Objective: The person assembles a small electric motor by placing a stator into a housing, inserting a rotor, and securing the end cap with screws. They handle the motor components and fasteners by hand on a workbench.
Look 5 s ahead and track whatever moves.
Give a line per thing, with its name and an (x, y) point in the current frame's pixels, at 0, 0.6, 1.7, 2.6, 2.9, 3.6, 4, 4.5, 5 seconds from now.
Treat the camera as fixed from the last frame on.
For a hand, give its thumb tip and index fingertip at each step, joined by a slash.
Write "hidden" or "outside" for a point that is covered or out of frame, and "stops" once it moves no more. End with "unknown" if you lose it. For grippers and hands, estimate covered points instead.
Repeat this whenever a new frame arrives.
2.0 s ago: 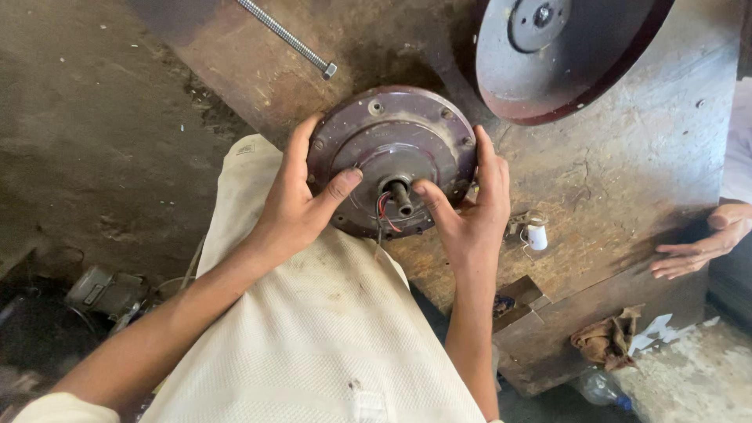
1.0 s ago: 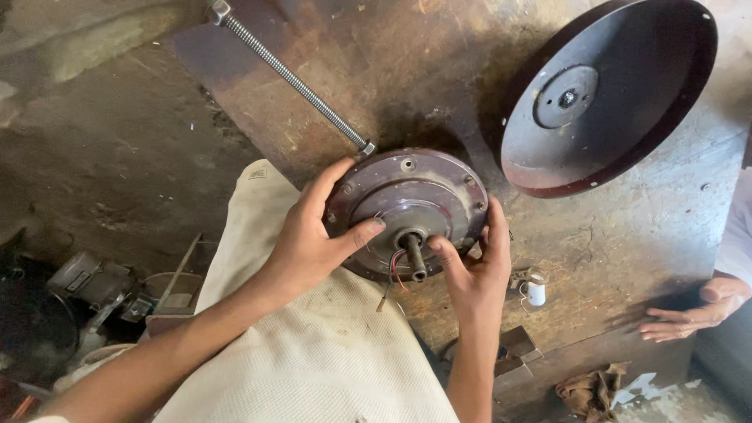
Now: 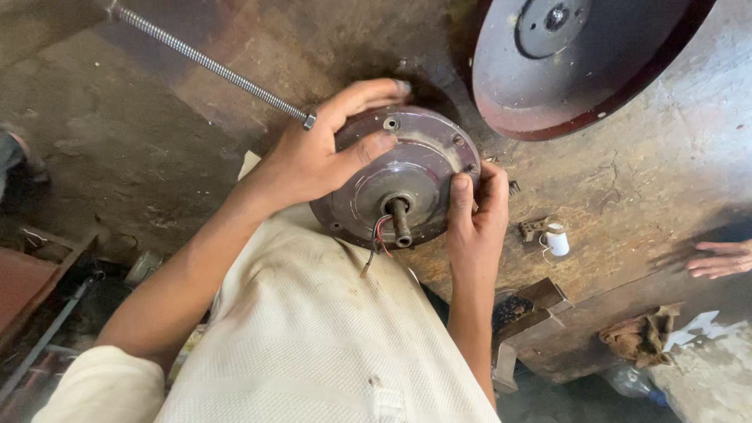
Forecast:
round maroon motor assembly with shaft and wires: (396, 177) (400, 182) (394, 191) (390, 179) (390, 178) (398, 118) (391, 80) (387, 73) (388, 55)
long thin dark screw: hidden hidden hidden hidden (492, 187) (447, 123) (410, 92) (411, 89) (408, 81)
left hand: (394, 144)/(395, 83) (396, 129)/(404, 111) (378, 124)/(372, 123) (378, 110)/(388, 96) (371, 115)/(380, 80) (385, 100)/(380, 58) (384, 88)/(376, 46) (384, 81)/(375, 57) (378, 74)/(368, 41)
right hand: (459, 179)/(466, 167) (464, 182)/(468, 168) (463, 181)/(483, 151) (457, 161)/(473, 135) (497, 188)/(509, 174) (449, 142)/(463, 127) (413, 109)/(422, 93) (412, 104)/(422, 91) (406, 96)/(419, 73)

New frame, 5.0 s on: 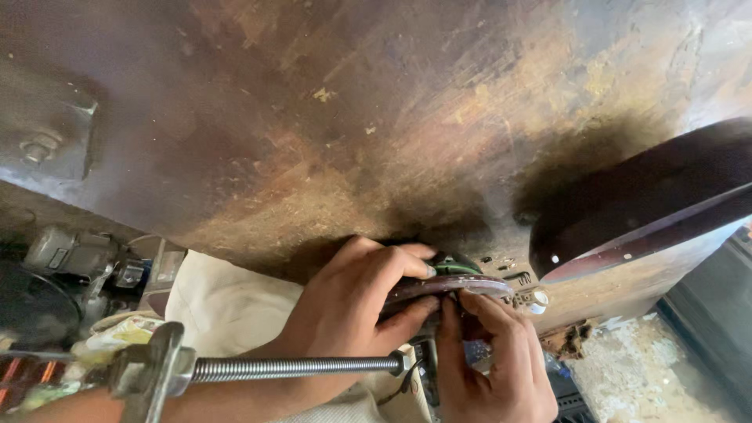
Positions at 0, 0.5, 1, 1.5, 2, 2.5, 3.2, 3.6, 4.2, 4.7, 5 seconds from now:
round maroon motor assembly with shaft and wires: (444, 294) (442, 294) (443, 291) (454, 287) (451, 321) (431, 335) (427, 322) (418, 309) (424, 321) (457, 408) outside
long thin dark screw: (452, 291) (461, 298) (460, 295) (456, 267) hidden hidden hidden hidden hidden hidden hidden
long thin dark screw: hidden hidden hidden hidden hidden hidden hidden (534, 350) (525, 330) (505, 317) (518, 313)
left hand: (428, 307)/(419, 269) (433, 311)/(422, 268) (433, 307)/(422, 264) (433, 307)/(434, 256) (426, 296)/(438, 265) (422, 267)/(430, 241) (425, 265)/(433, 236) (430, 284)/(441, 253) (378, 351)/(370, 306) outside outside
right hand: (449, 307)/(471, 296) (455, 310)/(477, 305) (458, 310)/(475, 300) (456, 289)/(481, 294) (463, 300)/(496, 297) (476, 322)/(499, 319) (465, 301)/(483, 299) (473, 300)/(486, 296) (515, 326)/(541, 322) (513, 315)/(528, 308) (513, 322)/(526, 318)

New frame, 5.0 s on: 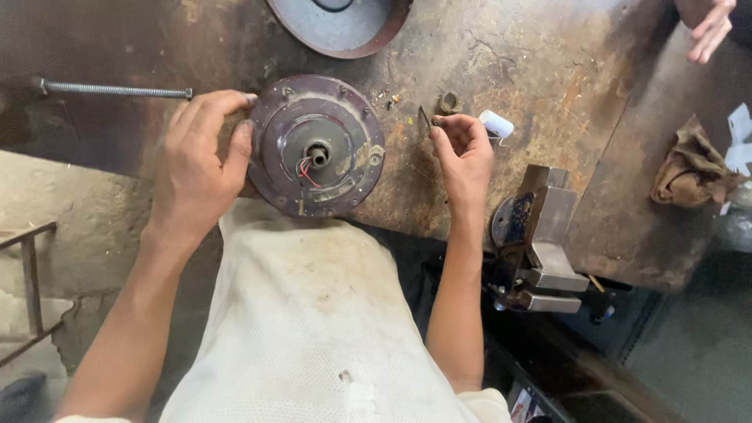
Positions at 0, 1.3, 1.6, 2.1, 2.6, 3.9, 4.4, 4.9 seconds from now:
round maroon motor assembly with shaft and wires: (315, 146) (303, 135) (299, 137) (301, 162) (288, 127) (283, 137) (284, 137) (311, 137)
long thin dark screw: (427, 119) (388, 146) (287, 147) (252, 132) (221, 119) (212, 122) (221, 117) (239, 116)
left hand: (248, 126)/(246, 104) (247, 114)/(246, 101) (245, 156)/(248, 134) (255, 139)/(255, 126) (236, 147)/(239, 125) (232, 128)/(236, 110) (234, 124)/(236, 105) (251, 121)/(253, 105)
right hand: (437, 131)/(446, 121) (391, 156)/(394, 137) (315, 152)/(299, 134) (267, 133)/(264, 118) (234, 137)/(226, 104) (225, 130)/(223, 116) (226, 120)/(235, 106) (244, 121)/(248, 102)

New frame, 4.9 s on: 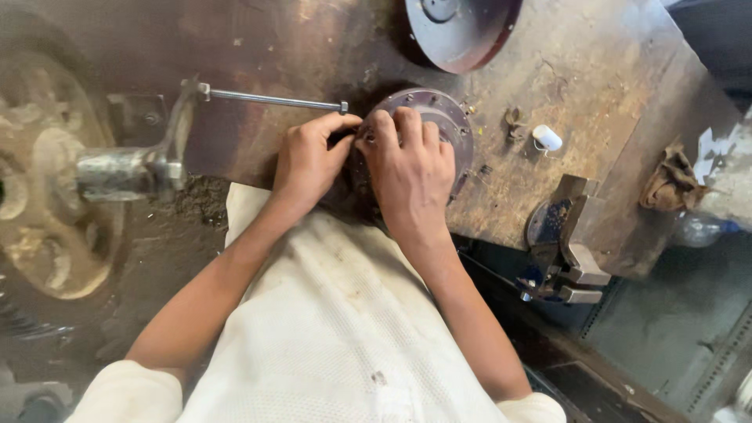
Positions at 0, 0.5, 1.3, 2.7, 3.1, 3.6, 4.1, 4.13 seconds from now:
round maroon motor assembly with shaft and wires: (411, 155) (414, 152) (412, 153) (417, 155) (412, 158) (408, 156) (398, 144) (391, 140)
left hand: (353, 136)/(356, 119) (351, 136)/(358, 115) (356, 131)/(363, 121) (364, 122)/(376, 113) (362, 121)/(373, 111) (346, 109)/(351, 97) (352, 110)/(345, 95) (346, 110)/(339, 95)
right hand: (368, 142)/(377, 125) (377, 148)/(384, 132) (391, 148)/(396, 132) (392, 137)/(402, 129) (525, 115)/(532, 106) (456, 188)/(451, 170) (446, 177)/(438, 162) (443, 176)/(434, 162)

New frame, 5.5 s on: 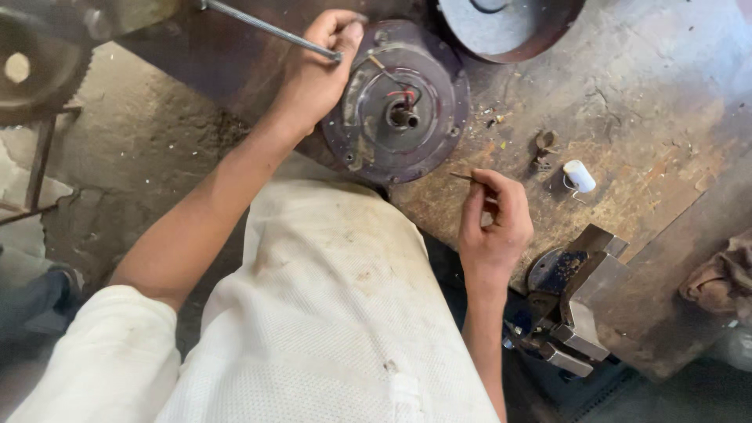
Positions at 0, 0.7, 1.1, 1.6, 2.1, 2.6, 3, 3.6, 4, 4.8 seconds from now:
round maroon motor assembly with shaft and wires: (395, 102) (404, 111) (407, 114) (398, 111) (376, 125) (333, 114) (325, 118) (348, 108) (378, 106) (403, 99)
long thin dark screw: (463, 176) (351, 164) (343, 160) (338, 154) (333, 137) (292, 104) (288, 107) (300, 106) (313, 107) (338, 110)
left hand: (360, 27)/(360, 20) (344, 140)/(351, 130) (347, 154)/(352, 135) (347, 145)/(349, 133) (332, 127)/(333, 113) (298, 86)/(296, 66) (291, 97)/(290, 88) (306, 101)/(309, 82) (340, 106)/(332, 76) (349, 126)/(331, 98)
right hand: (478, 186)/(480, 172) (366, 177)/(362, 160) (355, 159)/(348, 145) (344, 151)/(345, 138) (338, 144)/(329, 119) (299, 107)/(288, 93) (293, 109)/(285, 93) (306, 102)/(306, 83) (330, 112)/(334, 93) (399, 162)/(403, 154)

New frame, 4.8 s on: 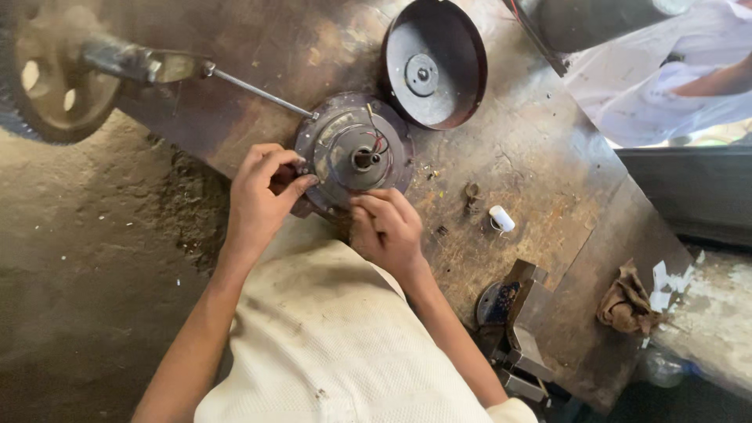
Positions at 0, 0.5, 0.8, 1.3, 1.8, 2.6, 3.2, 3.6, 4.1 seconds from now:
round maroon motor assembly with shaft and wires: (355, 156) (354, 159) (354, 161) (358, 161) (370, 164) (350, 161) (341, 160) (339, 162) (357, 155)
long thin dark screw: (302, 168) (303, 172) (305, 175) (310, 171) (315, 173) (308, 131) (300, 127) (300, 131) (307, 132)
left hand: (312, 181)/(296, 159) (309, 185)/(302, 160) (305, 179)/(299, 165) (314, 180)/(305, 164) (322, 182)/(307, 164) (305, 135)/(305, 124) (297, 130)/(298, 119) (299, 134)/(294, 118) (306, 139)/(309, 118)
right hand: (356, 205)/(359, 197) (409, 167)/(417, 159) (407, 167)/(415, 160) (412, 177)/(418, 163) (429, 152)/(430, 133) (403, 140)/(402, 128) (390, 141)/(396, 130) (393, 142)/(399, 132) (363, 211)/(380, 201)

